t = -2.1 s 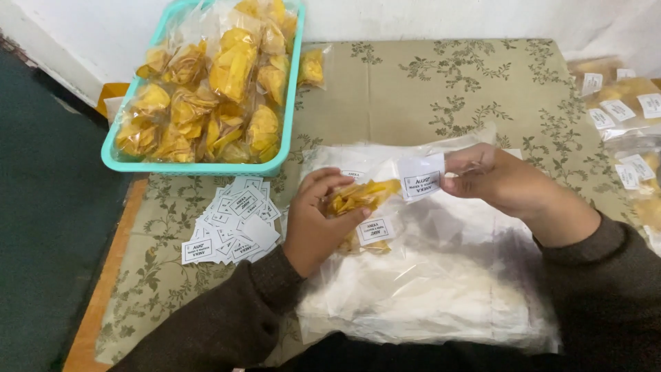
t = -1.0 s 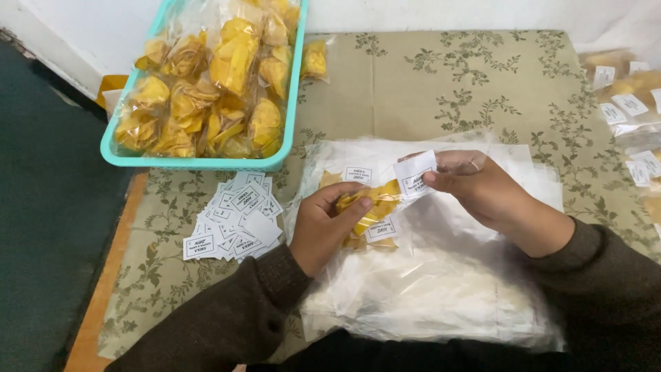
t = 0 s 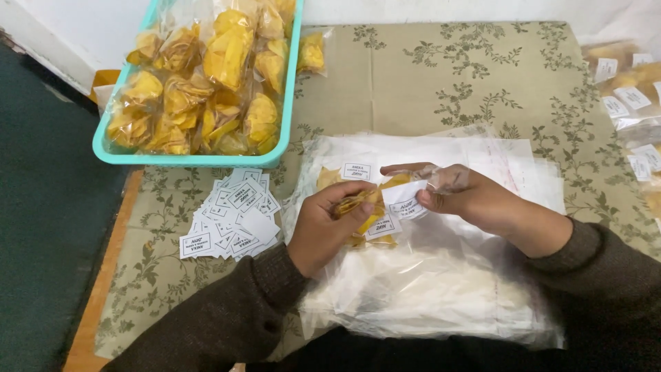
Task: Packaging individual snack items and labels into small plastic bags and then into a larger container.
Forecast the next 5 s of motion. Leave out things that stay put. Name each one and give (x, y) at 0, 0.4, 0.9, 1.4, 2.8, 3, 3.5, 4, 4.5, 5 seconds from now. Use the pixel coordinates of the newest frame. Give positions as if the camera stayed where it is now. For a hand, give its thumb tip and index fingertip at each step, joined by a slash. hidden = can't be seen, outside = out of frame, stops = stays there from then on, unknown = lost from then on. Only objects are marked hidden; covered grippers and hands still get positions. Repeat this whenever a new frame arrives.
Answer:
small clear bag of yellow chips: (372, 200) (372, 203) (371, 208) (368, 211) (372, 214) (372, 215) (370, 214) (369, 207) (380, 204) (391, 228)
white printed paper label: (405, 200) (407, 192) (403, 194) (399, 199) (398, 199) (397, 201) (394, 202) (383, 194) (395, 195) (398, 235)
left hand: (375, 207)/(373, 188) (378, 211)/(374, 189) (383, 220)/(377, 193) (377, 204)/(373, 192) (385, 229)/(377, 198) (383, 228)/(377, 197) (385, 230)/(378, 199) (365, 201)/(364, 199) (363, 216)/(374, 175) (380, 221)/(378, 221)
right hand: (403, 195)/(403, 212) (402, 208)/(396, 178) (400, 198)/(393, 176) (396, 207)/(386, 187) (398, 202)/(401, 199) (393, 201)/(394, 197) (399, 212)/(402, 195) (448, 164)/(452, 161) (442, 169)/(437, 172) (428, 209)/(416, 168)

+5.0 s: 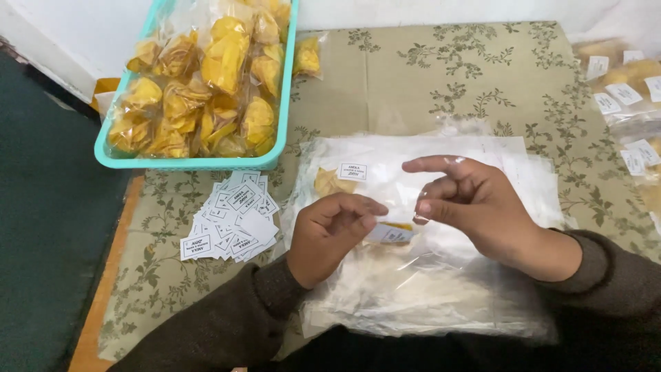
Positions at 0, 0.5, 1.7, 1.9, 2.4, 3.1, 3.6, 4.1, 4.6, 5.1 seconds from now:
small clear bag of yellow chips: (384, 227) (369, 229) (392, 235) (391, 244) (424, 196) (606, 106) (546, 99) (571, 108) (506, 133) (452, 187)
white printed paper label: (391, 234) (375, 225) (401, 218) (403, 230) (455, 177) outside (589, 81) (615, 88) (538, 114) (467, 169)
large clear plastic bag: (426, 241) (426, 241) (426, 241) (426, 241) (426, 241) (445, 234) (466, 202) (474, 201) (480, 197) (465, 199)
left hand: (374, 221)/(371, 220) (361, 206)/(368, 203) (382, 234)/(368, 222) (381, 240)/(371, 228) (366, 183)/(365, 179) (462, 197)/(449, 201) (429, 179)/(426, 175) (431, 185)/(428, 179) (432, 189)/(427, 181) (436, 186)/(433, 177)
right hand: (420, 207)/(408, 168) (402, 228)/(414, 168) (425, 188)/(420, 194) (416, 214)/(398, 186) (465, 162)/(456, 147) outside (618, 61)/(604, 61) (648, 58)/(643, 48) (563, 91)/(553, 79) (481, 141)/(469, 159)

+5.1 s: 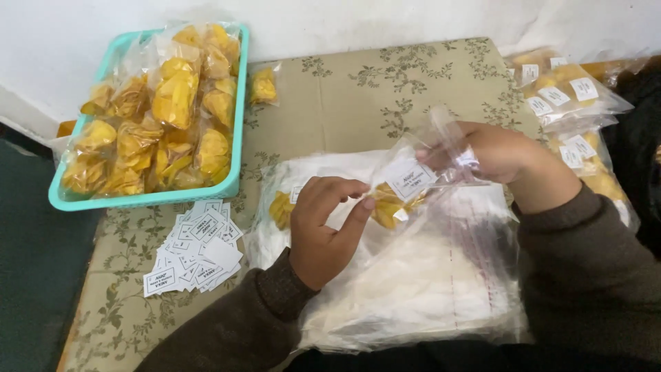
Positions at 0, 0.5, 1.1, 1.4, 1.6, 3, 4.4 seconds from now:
small clear bag of yellow chips: (399, 196) (381, 236) (365, 236) (399, 232) (365, 218) (347, 263) (329, 289)
white printed paper label: (409, 178) (387, 216) (379, 222) (411, 212) (378, 202) (358, 254) (347, 286)
large clear plastic bag: (403, 207) (401, 224) (397, 227) (402, 221) (401, 220) (386, 239) (382, 253)
left hand: (371, 197)/(367, 189) (395, 231)/(400, 190) (343, 278)/(357, 204) (330, 281)/(350, 196) (332, 287)/(348, 197) (344, 297)/(372, 206) (326, 294)/(330, 217)
right hand: (417, 152)/(410, 168) (406, 207)/(378, 203) (389, 216)/(390, 218) (426, 202)/(405, 200) (400, 201)/(387, 186) (429, 230)/(372, 221) (381, 282)/(331, 276)

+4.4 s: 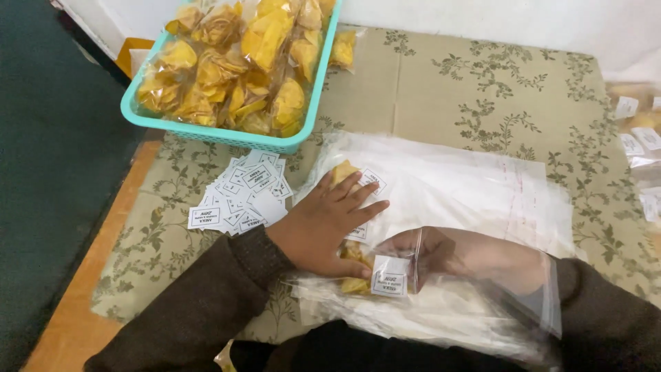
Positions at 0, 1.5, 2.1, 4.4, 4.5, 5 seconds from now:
small clear bag of yellow chips: (370, 274) (367, 281) (366, 279) (342, 287) stops
white printed paper label: (389, 276) (391, 281) (387, 278) (361, 283) stops
large clear plastic bag: (434, 253) (438, 249) (435, 247) (428, 237) stops
left hand: (370, 278)/(389, 203) (377, 287)/(390, 204) (377, 279)/(387, 198) (388, 264)/(388, 209) stops
right hand: (430, 282)/(374, 261) (402, 273)/(389, 263) (408, 277)/(406, 273) unknown

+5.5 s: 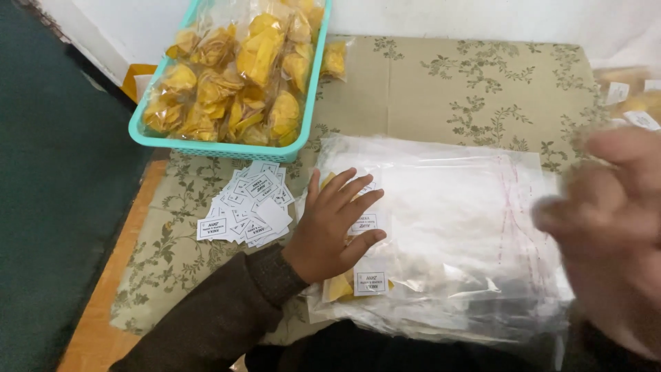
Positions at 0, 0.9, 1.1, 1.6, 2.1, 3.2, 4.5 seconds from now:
small clear bag of yellow chips: (334, 60) (343, 76) (362, 110) (372, 220) (384, 223) (387, 245) (383, 233)
left hand: (382, 233)/(381, 196) (361, 205)/(363, 188) (351, 200)/(361, 176) (375, 237)/(380, 207) (374, 227)/(382, 201) (378, 252)/(382, 220) (378, 253)/(391, 217)
right hand: (543, 216)/(613, 69) (346, 91)/(346, 88) (388, 105)/(384, 108) (404, 273)/(391, 263) (411, 233)/(407, 233) (472, 164)/(467, 169) (519, 139)/(518, 67)

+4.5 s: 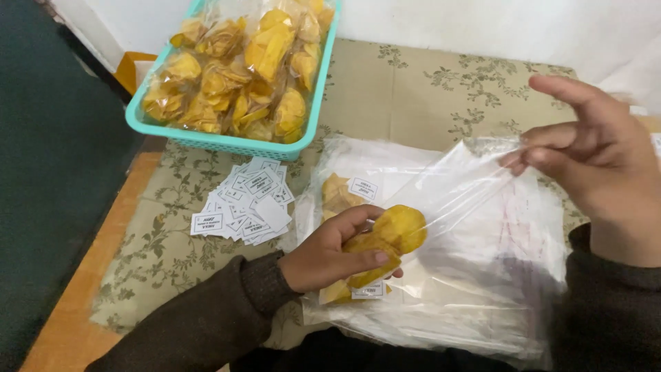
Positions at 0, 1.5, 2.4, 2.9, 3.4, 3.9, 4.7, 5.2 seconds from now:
small clear bag of yellow chips: (389, 238) (364, 228) (360, 204) (361, 205) (376, 192) (366, 206) (379, 211) (379, 218)
white printed paper label: (272, 213) (524, 138) (551, 163) (495, 161) (462, 179) (432, 196) (406, 213) (398, 217)
left hand: (385, 258)/(397, 223) (368, 243)/(366, 198) (363, 217)/(357, 180) (368, 222)/(357, 183) (355, 213)/(353, 171) (339, 191)/(346, 193) (366, 222)/(370, 189) (363, 243)/(385, 186)
right hand: (529, 152)/(533, 82) (549, 138)/(555, 130) (586, 169)/(572, 163) (546, 203)/(505, 170) (578, 145)/(543, 203) (517, 230)/(443, 198) (486, 286)/(417, 212) (458, 270)/(410, 218)

